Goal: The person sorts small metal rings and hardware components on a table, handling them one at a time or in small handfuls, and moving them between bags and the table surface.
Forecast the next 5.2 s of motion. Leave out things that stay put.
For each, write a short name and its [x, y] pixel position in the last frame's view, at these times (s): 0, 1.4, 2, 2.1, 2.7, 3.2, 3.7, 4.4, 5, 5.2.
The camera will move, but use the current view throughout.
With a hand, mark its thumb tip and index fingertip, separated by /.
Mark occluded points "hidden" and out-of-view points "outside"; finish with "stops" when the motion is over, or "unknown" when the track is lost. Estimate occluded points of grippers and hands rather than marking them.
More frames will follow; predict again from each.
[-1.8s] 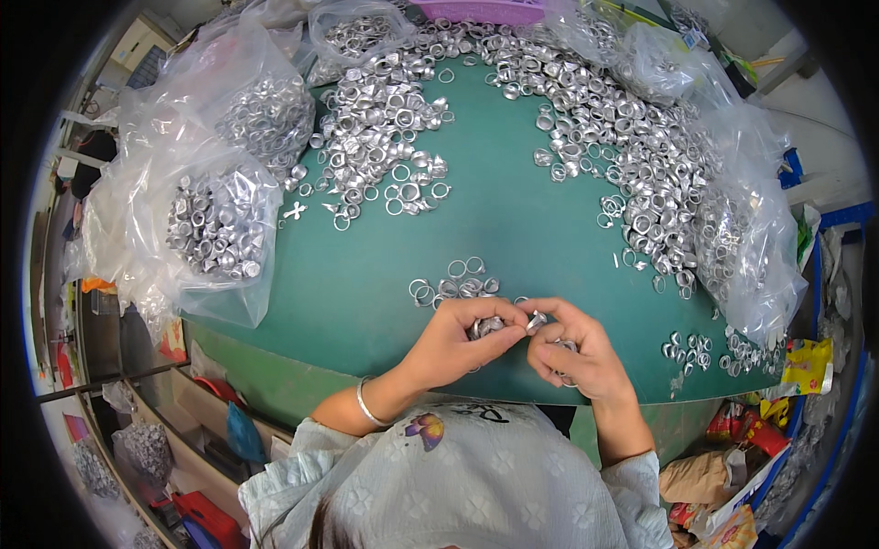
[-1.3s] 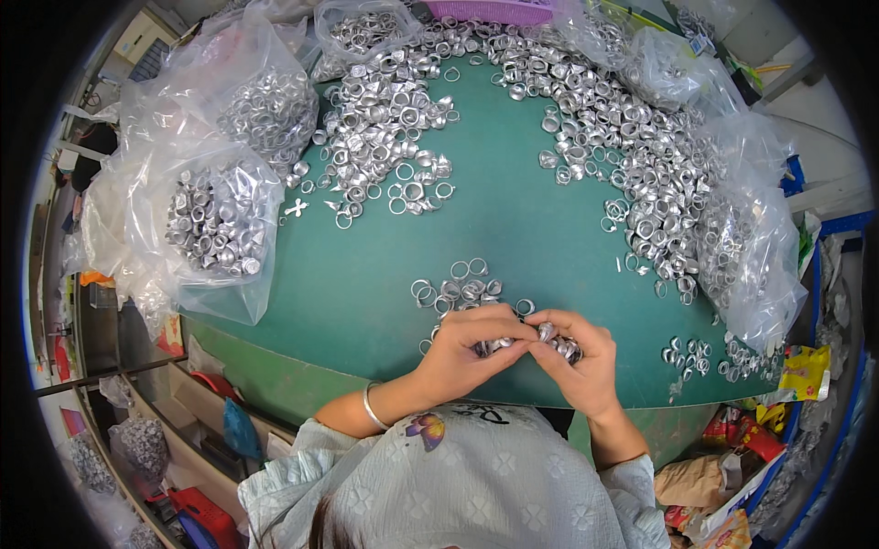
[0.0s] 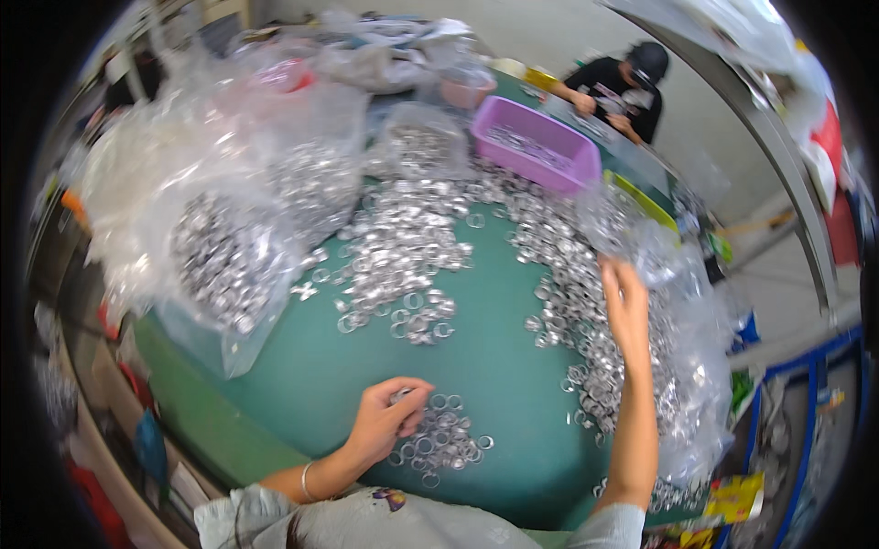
small bunch of silver rings: hidden hidden hidden hidden hidden hidden hidden [586, 485] [493, 465] [499, 467]
left hand: [420, 390]/[430, 391] [428, 106]/[427, 117] [435, 138]/[441, 124] [438, 148]/[445, 131] [422, 162]/[426, 159] [418, 156]/[418, 156] [444, 422]/[462, 400] [430, 456]/[439, 421] [428, 459]/[438, 430] [432, 457]/[443, 432]
right hand: [607, 272]/[606, 264] [539, 433]/[535, 429] [541, 429]/[537, 425] [542, 430]/[538, 426] [542, 429]/[537, 426] [544, 427]/[541, 424] [513, 455]/[514, 441] [578, 485]/[585, 483] [492, 468]/[503, 456] [496, 474]/[511, 461]

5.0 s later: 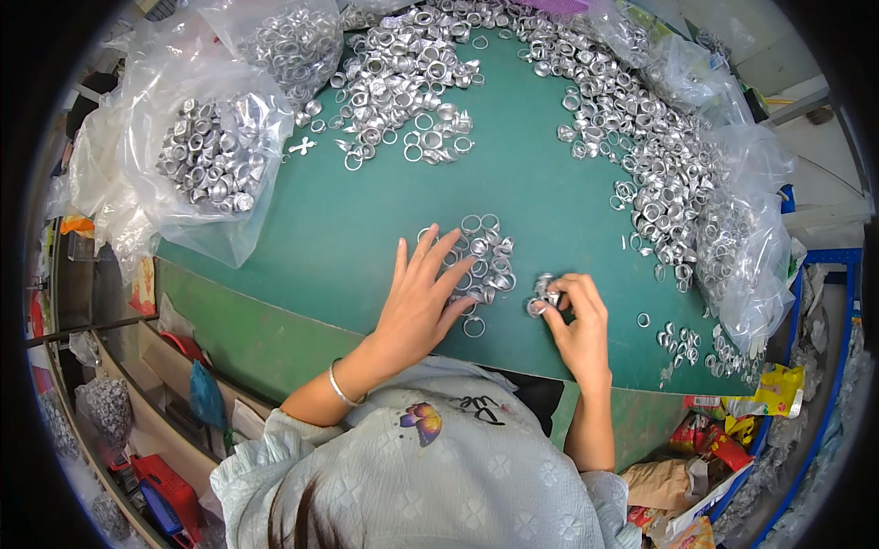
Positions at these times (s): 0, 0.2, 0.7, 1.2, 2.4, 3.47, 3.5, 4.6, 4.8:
silver signet ring: hidden hidden [529, 338] [529, 348] [490, 334] [479, 336] [478, 336] [483, 326] [485, 326]
left hand: [467, 301]/[474, 261] [471, 297]/[480, 261] [521, 357]/[538, 323] [514, 355]/[525, 351] [523, 353]/[530, 326] [518, 361]/[529, 320] [518, 362]/[528, 320] [501, 349]/[497, 249] [495, 347]/[503, 260]
right hand: [543, 307]/[555, 289] [550, 315]/[564, 296] [519, 347]/[535, 320] [526, 361]/[533, 333] [532, 328]/[509, 332] [534, 337]/[517, 325] [536, 336]/[518, 327] [528, 344]/[513, 312] [542, 333]/[517, 309]

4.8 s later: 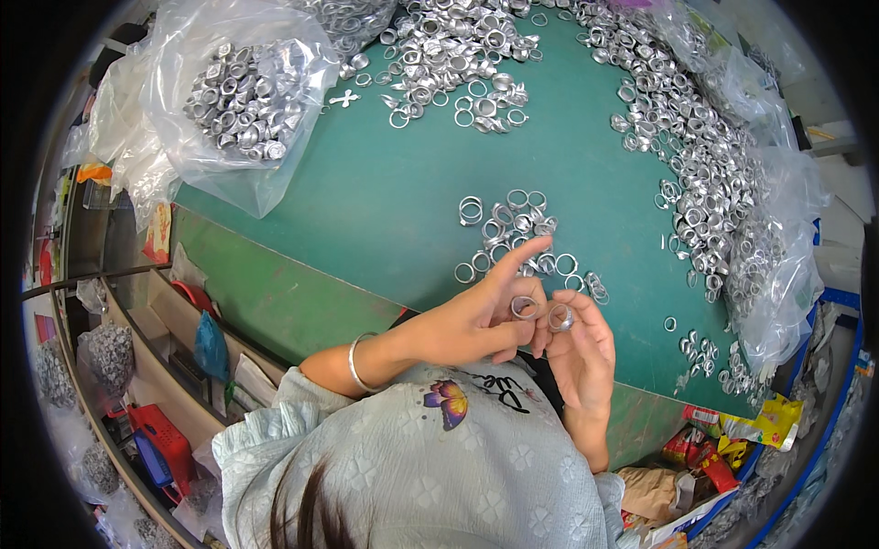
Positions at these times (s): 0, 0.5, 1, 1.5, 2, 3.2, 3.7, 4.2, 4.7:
silver signet ring: [523, 307] [523, 306] [531, 307] [534, 319] [536, 315] [556, 287] [569, 316] [561, 330] [556, 292]
silver signet ring: [560, 317] [565, 314] [575, 321] [570, 323] [572, 316] [587, 301] [599, 340] [587, 351] [584, 324]
left hand: [532, 330]/[549, 241] [532, 324]/[554, 252] [539, 323]/[563, 258] [539, 338]/[570, 272] [541, 335]/[573, 268] [562, 297]/[583, 265] [565, 323]/[581, 312] [552, 350]/[574, 320] [549, 309]/[571, 281]
right hand: [579, 322]/[555, 294] [590, 311]/[559, 294] [560, 320]/[554, 300] [545, 325]/[545, 312] [550, 317]/[544, 309] [566, 300]/[563, 294] [578, 331]/[574, 320] [556, 341]/[564, 331] [559, 320]/[566, 302]

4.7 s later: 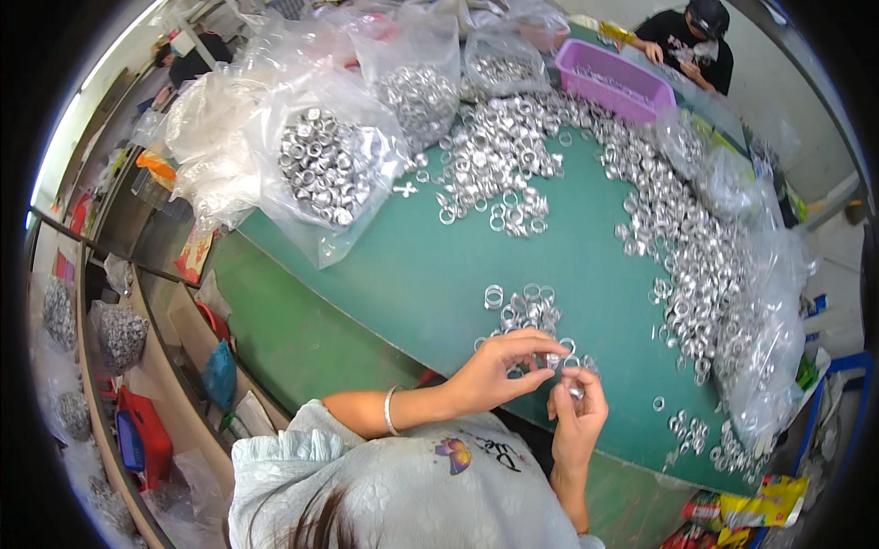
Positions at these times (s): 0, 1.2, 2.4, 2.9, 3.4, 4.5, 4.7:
silver signet ring: [552, 361] [447, 151] [720, 182] [778, 140] hidden hidden hidden
silver signet ring: [575, 393] [588, 365] [574, 356] [631, 361] [627, 363] [591, 397] [567, 374]
left hand: [546, 375]/[565, 352] [455, 164]/[450, 138] [725, 194]/[729, 182] [774, 151]/[775, 134] [736, 158]/[742, 146] [575, 402]/[613, 389] [564, 390]/[575, 369]
right hand: [554, 388]/[561, 374] [574, 361]/[577, 350] [561, 371]/[570, 339] [623, 378]/[629, 345] [621, 375]/[624, 345] [571, 400]/[591, 385] [585, 402]/[606, 385]

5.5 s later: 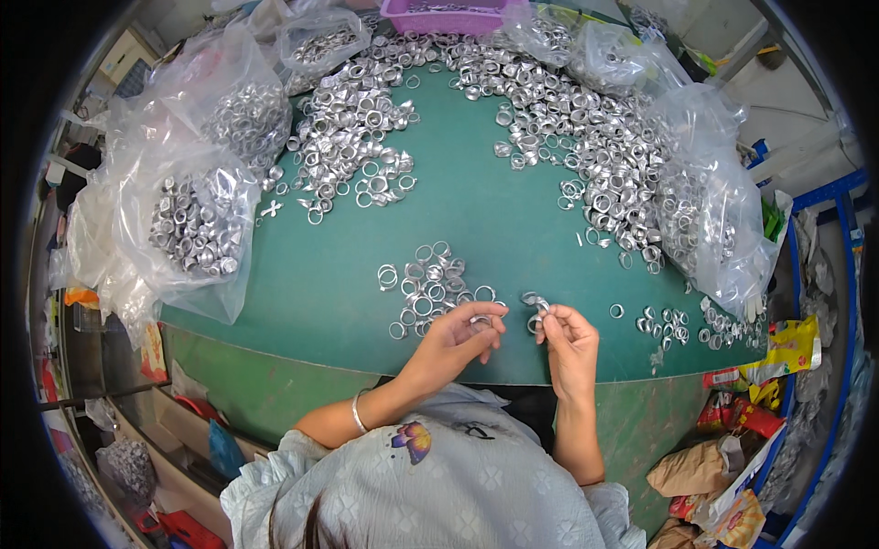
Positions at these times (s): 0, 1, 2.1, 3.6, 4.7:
small bunch of silver rings: [537, 309] [515, 343] [517, 350] [538, 292] [555, 326]
left hand: [498, 339]/[506, 309] [505, 361]/[509, 333] [498, 366]/[513, 329] [486, 324]/[491, 301] [514, 327]/[526, 342]
right hand: [544, 319]/[541, 312] [515, 357]/[523, 341] [502, 364]/[504, 347] [535, 305]/[536, 295] [534, 333]/[532, 323]

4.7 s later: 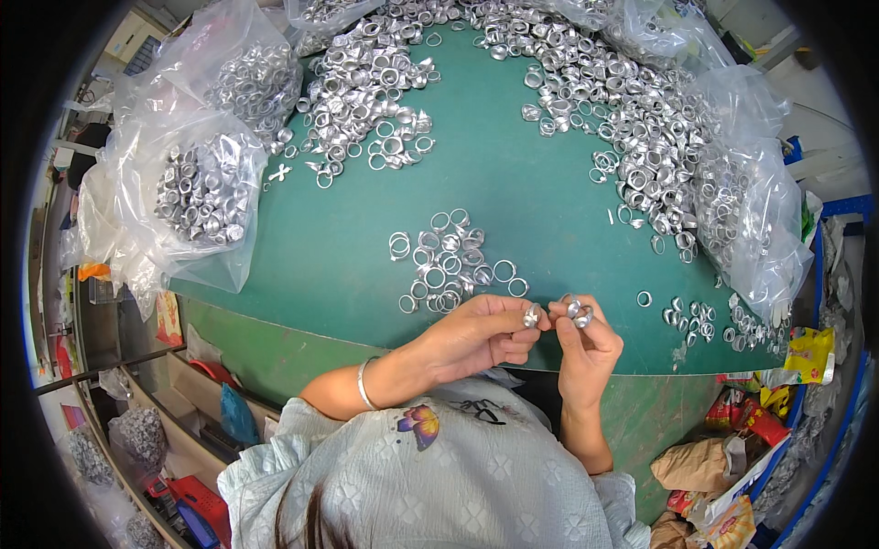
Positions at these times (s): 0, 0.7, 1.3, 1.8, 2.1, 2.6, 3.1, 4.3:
small bunch of silver rings: [578, 313] [574, 304] [571, 304] [557, 312] [555, 316] [560, 310] [564, 312] [547, 323]
left hand: [533, 311]/[546, 328] [504, 294]/[497, 281] [517, 300]/[517, 289] [526, 324]/[530, 316] [532, 339]/[533, 330] [504, 288]/[503, 279] [509, 288]/[510, 281] [525, 343]/[528, 331]

